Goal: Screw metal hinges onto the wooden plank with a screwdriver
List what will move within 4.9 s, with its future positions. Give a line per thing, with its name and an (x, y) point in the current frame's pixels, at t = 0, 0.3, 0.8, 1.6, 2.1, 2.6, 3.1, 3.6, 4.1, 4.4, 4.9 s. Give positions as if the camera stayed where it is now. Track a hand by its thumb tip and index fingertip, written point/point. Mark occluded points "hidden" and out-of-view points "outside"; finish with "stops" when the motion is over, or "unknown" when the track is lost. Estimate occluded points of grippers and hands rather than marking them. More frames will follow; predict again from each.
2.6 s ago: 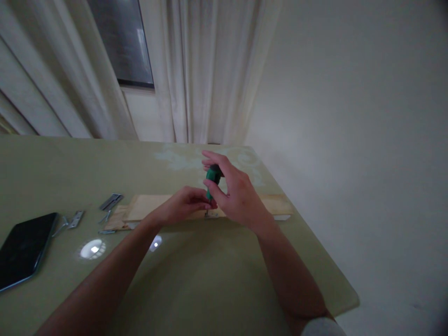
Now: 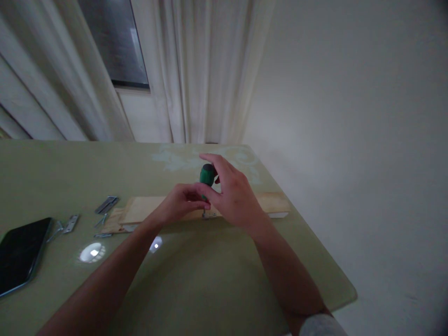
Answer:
green-handled screwdriver: (206, 180) (207, 180) (207, 182) (212, 181) (212, 179) (223, 173) (224, 172) (224, 174) (217, 180) (220, 179) (218, 182)
left hand: (211, 205)/(207, 205) (211, 206)/(208, 203) (211, 205)/(207, 205) (212, 206)/(209, 205) (211, 208)/(208, 201) (204, 213)/(211, 218) (208, 213)/(205, 214) (119, 196)/(115, 198) (163, 182)/(163, 181) (215, 203)/(219, 203) (217, 206)/(222, 208)
right hand: (200, 184)/(196, 155) (202, 181)/(198, 153) (200, 184)/(195, 152) (201, 180)/(200, 154) (200, 178)/(205, 153) (210, 170)/(219, 143) (210, 169)/(219, 143) (210, 172)/(216, 154) (203, 180)/(208, 167) (205, 178)/(212, 167) (209, 181)/(206, 169)

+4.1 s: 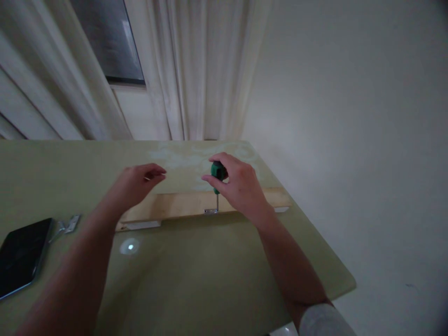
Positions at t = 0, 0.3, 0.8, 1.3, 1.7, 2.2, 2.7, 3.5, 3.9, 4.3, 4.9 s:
left hand: (163, 179)/(163, 179) (216, 199)/(220, 200) (218, 202)/(223, 204) (219, 204)/(221, 206) (219, 204)/(217, 208) (221, 205)/(222, 207) (221, 203)/(219, 203) (221, 205)/(220, 204) (221, 203)/(220, 206) (221, 201)/(216, 205) (223, 204)/(223, 204)
right hand: (204, 177)/(209, 164) (206, 175)/(212, 163) (210, 178)/(206, 166) (212, 184)/(215, 178) (211, 183)/(210, 171) (212, 181)/(209, 157) (212, 179)/(215, 159) (215, 181)/(211, 160) (215, 182)/(212, 162) (209, 185)/(213, 164) (208, 186)/(214, 163)

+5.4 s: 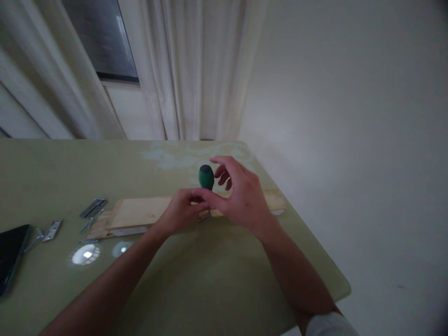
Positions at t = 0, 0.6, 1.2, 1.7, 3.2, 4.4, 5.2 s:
green-handled screwdriver: (206, 181) (216, 180) (210, 180) (216, 183) (217, 179) (219, 180) (223, 186)
left hand: (214, 203)/(212, 207) (214, 204)/(215, 206) (213, 207)/(213, 205) (215, 209)/(211, 208) (208, 218)/(208, 217) (211, 219)/(207, 217) (210, 212)/(209, 216)
right hand: (202, 187)/(209, 164) (206, 183)/(208, 167) (204, 187)/(203, 168) (202, 189)/(209, 170) (214, 187)/(208, 155) (212, 183)/(206, 154) (211, 181)/(215, 174)

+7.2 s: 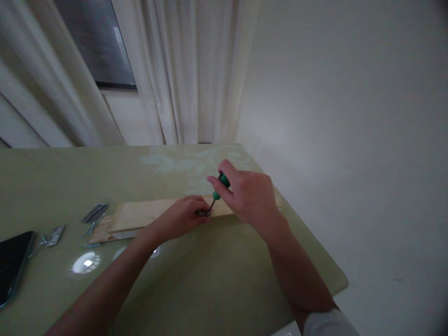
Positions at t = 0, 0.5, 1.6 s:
green-handled screwdriver: (222, 186) (218, 186) (257, 180)
right hand: (212, 181)/(215, 173) (210, 186)/(209, 171) (251, 177)/(251, 162)

